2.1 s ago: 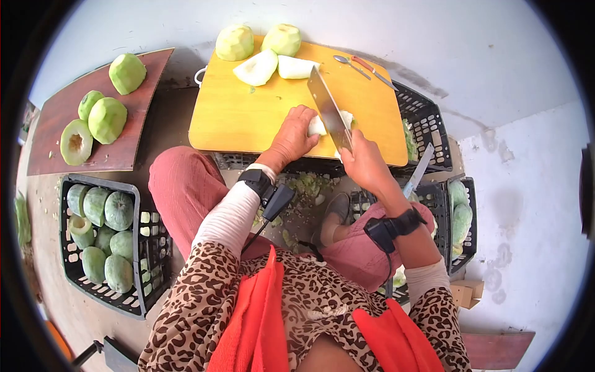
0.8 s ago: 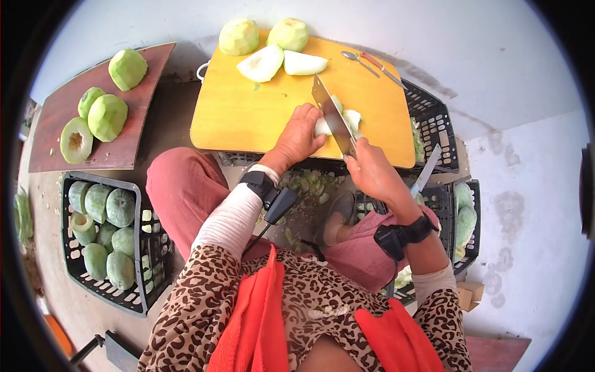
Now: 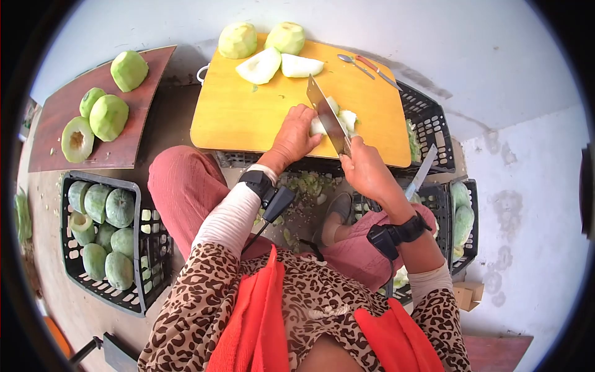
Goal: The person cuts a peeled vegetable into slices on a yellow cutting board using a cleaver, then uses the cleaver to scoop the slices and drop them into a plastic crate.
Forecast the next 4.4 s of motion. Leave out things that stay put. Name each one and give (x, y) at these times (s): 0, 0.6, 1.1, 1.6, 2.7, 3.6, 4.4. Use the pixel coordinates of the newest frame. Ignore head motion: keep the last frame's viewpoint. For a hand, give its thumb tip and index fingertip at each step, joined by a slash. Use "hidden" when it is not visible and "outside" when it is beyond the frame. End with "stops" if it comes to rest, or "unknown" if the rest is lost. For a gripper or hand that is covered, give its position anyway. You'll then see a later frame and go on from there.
steel cleaver with dark handle: (331, 121) (335, 106) (323, 116) (328, 114) (325, 118) (322, 114) (317, 102)
right hand: (344, 157)/(355, 152) (342, 138)/(351, 132) (334, 150)/(343, 146) (339, 150)/(349, 144) (338, 154)/(348, 147) (335, 149)/(344, 141) (322, 134)/(331, 128)

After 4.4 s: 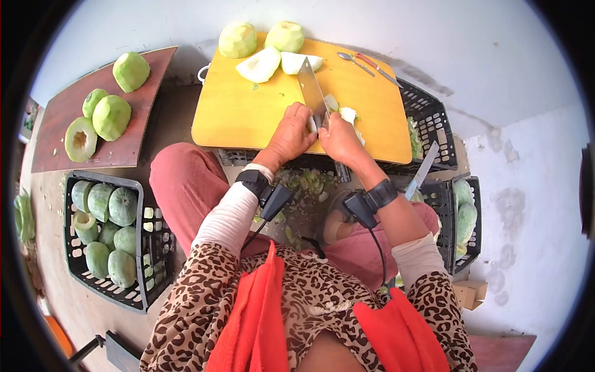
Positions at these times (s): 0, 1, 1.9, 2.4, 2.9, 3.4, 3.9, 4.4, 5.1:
steel cleaver with dark handle: (315, 100) (366, 108) (378, 116) (389, 115) (403, 121) (407, 121) (352, 121) (333, 122) (332, 120)
left hand: (312, 134)/(310, 114) (321, 86)/(333, 94) (349, 94)/(370, 104) (349, 92)/(366, 100) (346, 88)/(352, 92) (325, 95)/(320, 85) (308, 116)/(305, 115) (310, 120)/(307, 119) (313, 118)/(307, 120)
right hand: (321, 131)/(330, 125) (374, 131)/(369, 120) (382, 134)/(379, 132) (392, 135)/(388, 134) (401, 132)/(399, 132) (400, 139)/(399, 138) (356, 154)/(363, 146) (345, 159)/(348, 140) (344, 161)/(347, 141)

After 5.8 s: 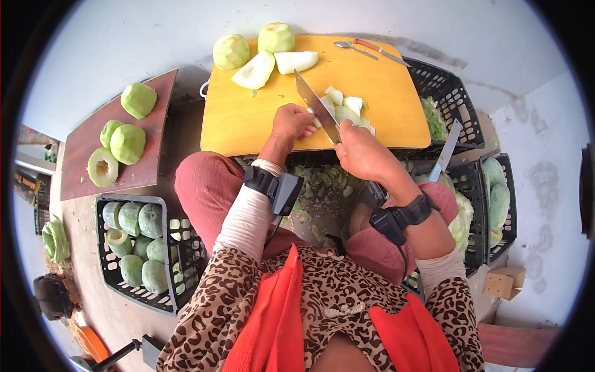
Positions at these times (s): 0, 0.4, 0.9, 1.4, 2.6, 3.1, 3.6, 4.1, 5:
steel cleaver with dark handle: (320, 112) (315, 109) (329, 98) (354, 103) (413, 141) (390, 143) (349, 112) (366, 110) (484, 240)
bunch of pale gourd slices: (346, 110) (346, 110) (346, 110) (346, 110) (347, 113) (348, 117) (335, 95) (357, 87) (482, 234)
left hand: (314, 113)/(308, 116) (312, 116)/(308, 118) (310, 116)/(308, 116) (314, 86)/(327, 93) (363, 155)/(371, 133) (348, 118)/(329, 90) (350, 112)/(329, 87) (365, 104)/(350, 76) (487, 223)/(494, 210)
right hand: (339, 147)/(349, 139) (330, 140)/(339, 133) (334, 130)/(345, 122) (364, 123)/(361, 116) (403, 155)/(405, 159) (383, 166)/(387, 165) (329, 142)/(335, 139) (343, 142)/(349, 133) (470, 257)/(474, 260)

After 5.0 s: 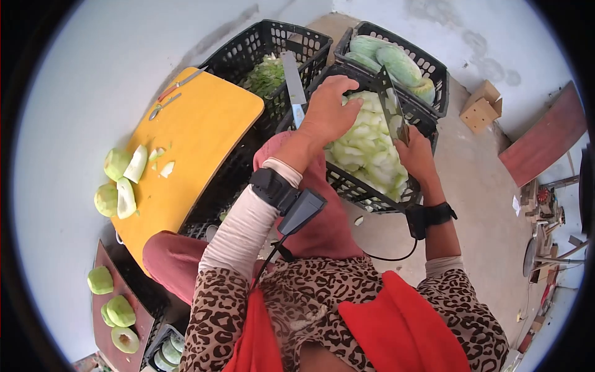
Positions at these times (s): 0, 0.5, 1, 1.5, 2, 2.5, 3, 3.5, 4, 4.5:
steel cleaver with dark handle: (393, 112) (400, 100) (421, 102) (427, 100) (314, 72) (197, 124) (201, 161) (185, 173) (175, 185) (273, 84)
few small gourd scraps: (165, 165) (165, 165) (165, 165) (165, 165) (165, 165) (164, 153) (171, 174) (173, 172) (156, 175) (224, 72)
left hand: (359, 103)/(354, 85) (385, 126)/(411, 100) (387, 135)/(421, 117) (363, 142)/(369, 131) (191, 138)/(182, 128) (175, 152)/(165, 150) (161, 163)/(155, 160) (168, 164)/(157, 162) (169, 163)/(161, 164) (254, 56)/(242, 48)
right hand: (396, 140)/(405, 137) (405, 144)/(407, 142) (418, 140)/(419, 138) (425, 135)/(429, 138) (335, 108)/(335, 108) (216, 153)/(222, 152) (211, 180)/(219, 178) (196, 192)/(204, 189) (186, 211)/(190, 207) (290, 134)/(299, 133)

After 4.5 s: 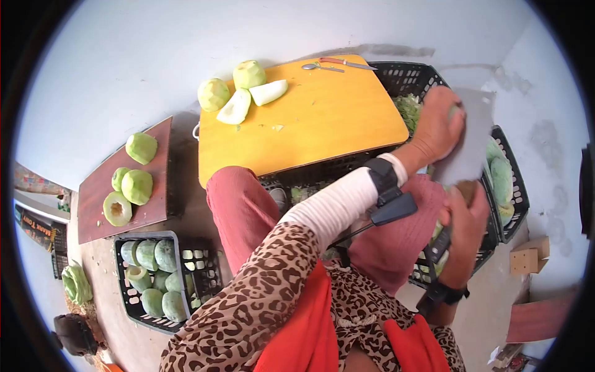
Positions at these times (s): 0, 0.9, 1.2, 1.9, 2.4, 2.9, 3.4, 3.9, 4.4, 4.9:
steel cleaver with dark handle: (466, 147) (373, 99) (348, 108) (355, 115) (336, 124) (323, 135) (322, 131) (311, 129) (307, 121) (309, 119)
long peeled gourd wedge: (268, 92) (274, 88) (276, 90) (298, 121) (297, 129) (305, 132) stops
left hand: (459, 114)/(457, 102) (275, 97)/(275, 87) (274, 95)/(273, 85) (303, 103)/(286, 110) (290, 126)/(269, 119) (303, 147)/(294, 126) (308, 144)/(299, 120) stops
right hand: (453, 186)/(455, 190) (381, 132)/(382, 132) (353, 137)/(355, 137) (356, 143)/(358, 138) (340, 154)/(349, 149) (331, 165)/(340, 156) (335, 162)/(343, 153) (329, 161)/(338, 152) (325, 149)/(335, 144) (328, 150)/(336, 145)

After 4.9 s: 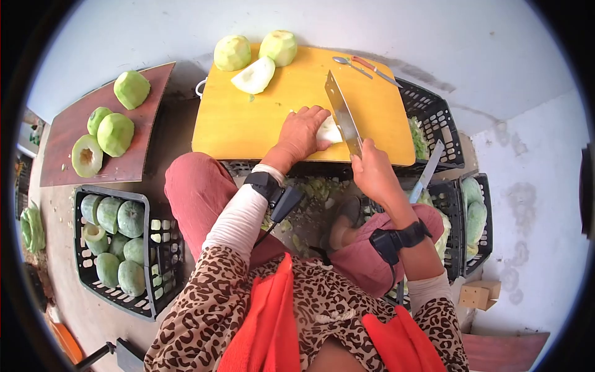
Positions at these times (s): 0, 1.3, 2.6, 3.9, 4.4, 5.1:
right hand: (354, 157)/(363, 155) (357, 161)/(367, 158) (348, 145)/(356, 141) (353, 140)/(359, 136) (355, 156)/(364, 149) (358, 146)/(367, 141)

